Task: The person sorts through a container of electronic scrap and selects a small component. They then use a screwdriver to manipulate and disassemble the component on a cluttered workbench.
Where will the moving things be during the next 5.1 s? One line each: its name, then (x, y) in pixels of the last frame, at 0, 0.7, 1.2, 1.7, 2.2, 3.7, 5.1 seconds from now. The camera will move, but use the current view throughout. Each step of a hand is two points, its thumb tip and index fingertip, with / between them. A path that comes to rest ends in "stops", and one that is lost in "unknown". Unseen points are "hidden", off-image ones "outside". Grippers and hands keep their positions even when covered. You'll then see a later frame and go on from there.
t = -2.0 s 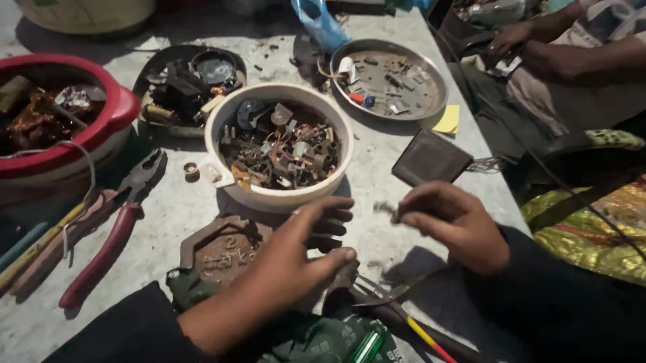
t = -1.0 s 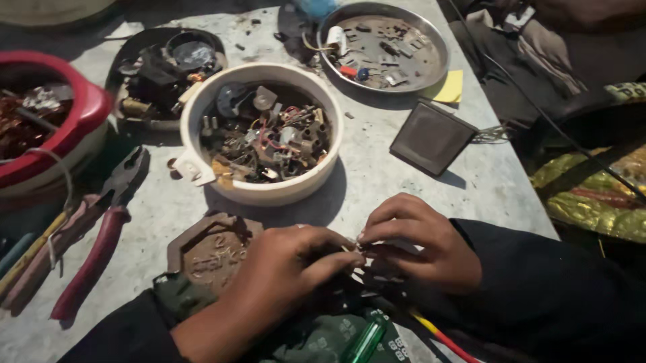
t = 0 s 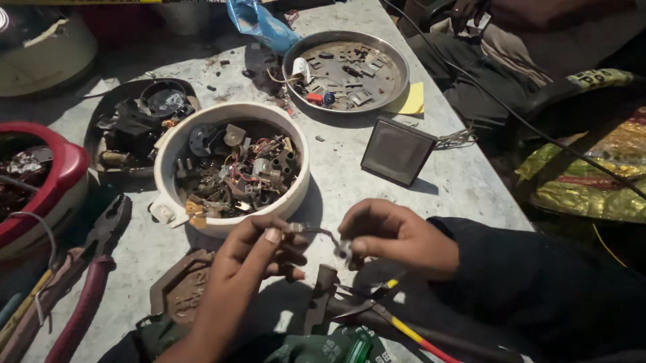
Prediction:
small bent metal contact piece: (328, 239) (339, 262) (334, 257) (340, 257) (359, 251) (364, 228) (326, 238)
left hand: (270, 235)/(286, 231) (320, 272)/(321, 253) (317, 265)/(320, 278) (324, 267)/(328, 277) (329, 282)/(332, 263) (329, 305)/(337, 222) (295, 240)/(298, 230)
right hand: (357, 249)/(343, 233) (361, 268)/(340, 248) (359, 254)/(348, 225) (352, 271)/(343, 256) (372, 252)/(358, 243) (372, 215)/(373, 236) (365, 239)/(340, 231)

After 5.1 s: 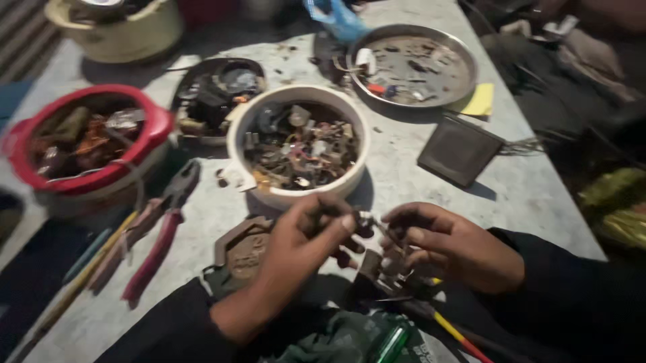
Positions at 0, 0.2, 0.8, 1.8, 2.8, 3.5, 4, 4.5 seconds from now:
small bent metal contact piece: (376, 226) (261, 111) hidden hidden hidden hidden hidden hidden
white plastic bowl of electronic scrap: (300, 144) (300, 144) (300, 144) (364, 182) (372, 185) (369, 173) (350, 170) (356, 176)
grey-brown socket block with round holes: hidden hidden hidden hidden (374, 200) (396, 269) (422, 333) (416, 352)
left hand: (348, 222)/(351, 214) (253, 123)/(253, 116) (258, 101)/(251, 78) (388, 234)/(388, 208) (368, 195)/(396, 181) (385, 287)/(388, 257) (412, 362)/(417, 297) outside/(432, 329)
right hand: (415, 232)/(388, 222) (399, 225)/(371, 213) (398, 229)/(373, 226) (433, 274)/(418, 240) (417, 269)/(405, 245) (431, 249)/(422, 205) (419, 258)/(406, 237) (416, 269)/(402, 241)

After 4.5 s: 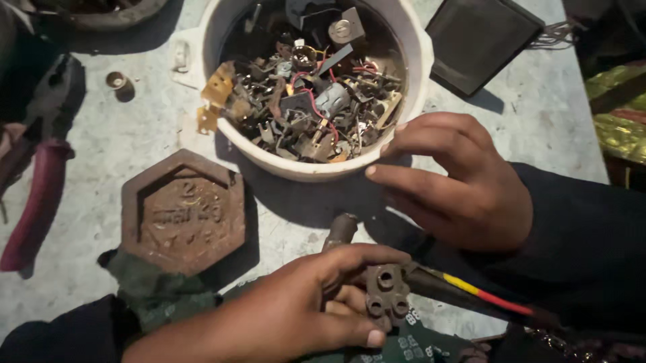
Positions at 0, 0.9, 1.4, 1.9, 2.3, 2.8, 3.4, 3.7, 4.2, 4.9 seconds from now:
white plastic bowl of electronic scrap: (313, 81) (316, 97) (317, 99) (318, 102) (315, 86) outside stops
grey-brown socket block with round holes: (387, 292) (396, 332) (396, 343) (391, 342) (380, 282) (329, 200) (327, 194) (340, 209) (329, 203) (299, 190)
left hand: (378, 339)/(405, 265) outside/(410, 305) outside/(410, 316) outside/(408, 314) (372, 328)/(402, 251) (325, 235)/(348, 170) (337, 238)/(335, 159) (346, 254)/(345, 171) (346, 239)/(326, 168) (270, 181)/(294, 110)
right hand: (393, 202)/(378, 172) (393, 186)/(382, 169) (397, 190)/(378, 172) (391, 191)/(376, 174) (381, 178)/(340, 177) (360, 134)/(341, 96) (368, 212)/(349, 210) (369, 229)/(365, 213) (364, 215)/(350, 186) (403, 268)/(379, 217)

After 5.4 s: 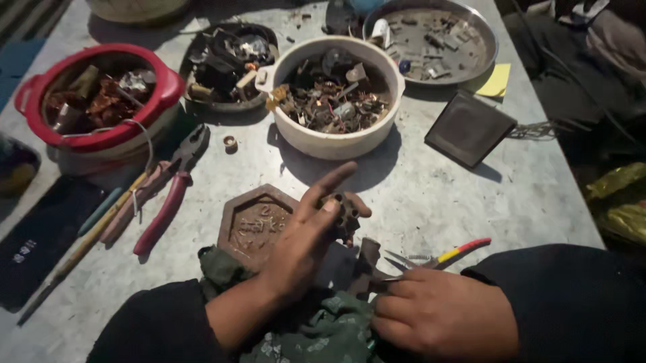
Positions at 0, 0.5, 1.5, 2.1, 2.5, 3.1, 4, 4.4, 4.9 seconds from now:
grey-brown socket block with round holes: (342, 215) (330, 219) (319, 221) (329, 227) (334, 231) hidden hidden hidden hidden
green-handled screwdriver: (404, 274) (419, 214) (383, 241) (373, 241) (373, 250) (373, 243) (382, 238) stops
left hand: (332, 203)/(351, 168) (316, 189)/(347, 172) (342, 209)/(345, 204) (322, 200)/(334, 214) (331, 205)/(338, 223) (328, 199)/(340, 211) (321, 203)/(330, 208) (323, 200)/(330, 206) (325, 198)/(330, 199)
right hand: (410, 349)/(381, 324) (464, 218)/(447, 193) (415, 241)/(394, 241) (388, 262)/(367, 228) (393, 270)/(365, 231) (388, 259)/(372, 225) (386, 254)/(377, 228) (382, 249)/(371, 233) (378, 248)/(370, 224)

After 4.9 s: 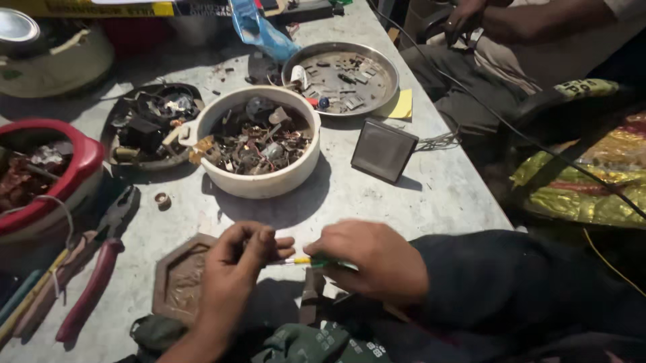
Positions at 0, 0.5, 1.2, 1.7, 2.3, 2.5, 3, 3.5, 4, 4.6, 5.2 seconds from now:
grey-brown socket block with round holes: hidden hidden (258, 225) (266, 226) (268, 230) (268, 226) (270, 241) (259, 214) (265, 222) (275, 254) (275, 248)
green-handled screwdriver: (318, 261) (293, 237) (315, 237) (328, 219) (321, 225) (325, 222) (333, 220) (331, 220) (330, 239) (336, 248) (332, 241)
left hand: (264, 235)/(272, 235) (256, 220)/(261, 220) (274, 225)/(264, 206) (279, 234)/(285, 209) (276, 234)/(284, 208) (280, 238)/(266, 197) (281, 257)/(275, 220) (249, 220)/(263, 200) (251, 226)/(264, 202) (287, 268)/(297, 236) (290, 266)/(295, 221)
right hand: (319, 274)/(308, 252) (307, 253)/(292, 236) (317, 252)/(315, 232) (326, 236)/(319, 212) (333, 237)/(309, 221) (343, 231)/(319, 218) (338, 237)/(329, 215) (333, 237)/(321, 218) (333, 253)/(316, 244) (337, 257)/(319, 255) (333, 254)/(323, 236)

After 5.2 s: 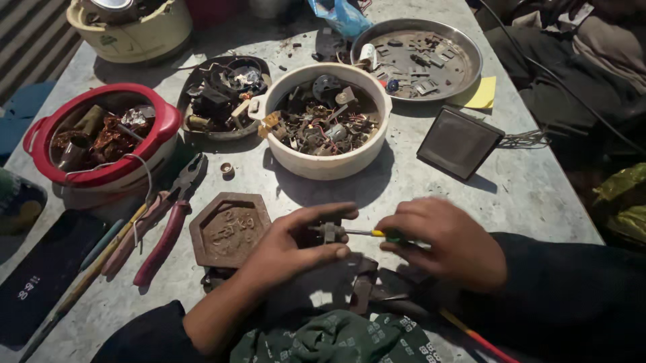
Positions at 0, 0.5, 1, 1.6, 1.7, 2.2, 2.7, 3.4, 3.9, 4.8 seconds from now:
grey-brown socket block with round holes: (331, 234) (333, 235) (331, 213) (330, 196) (330, 197) (327, 209) (331, 208) (323, 209) (309, 184) (310, 194)
green-handled screwdriver: (391, 235) (390, 235) (392, 216) (389, 211) (390, 214) (389, 217) (389, 211) (398, 215) stops
left hand: (345, 254)/(354, 208) (345, 257)/(354, 212) (315, 216)/(319, 198) (314, 208)/(314, 199) (312, 209)/(312, 202) (303, 205)/(311, 208) (335, 230)/(328, 190) (318, 227)/(328, 203) (297, 195)/(298, 168) (286, 191)/(299, 182)
right hand: (391, 249)/(382, 229) (390, 252)/(379, 231) (390, 233)/(385, 216) (390, 228)/(383, 205) (390, 229)/(384, 206) (392, 230)/(387, 207) (394, 227)/(384, 205) (411, 233)/(401, 209) (406, 237)/(396, 212) (395, 230)/(390, 204)

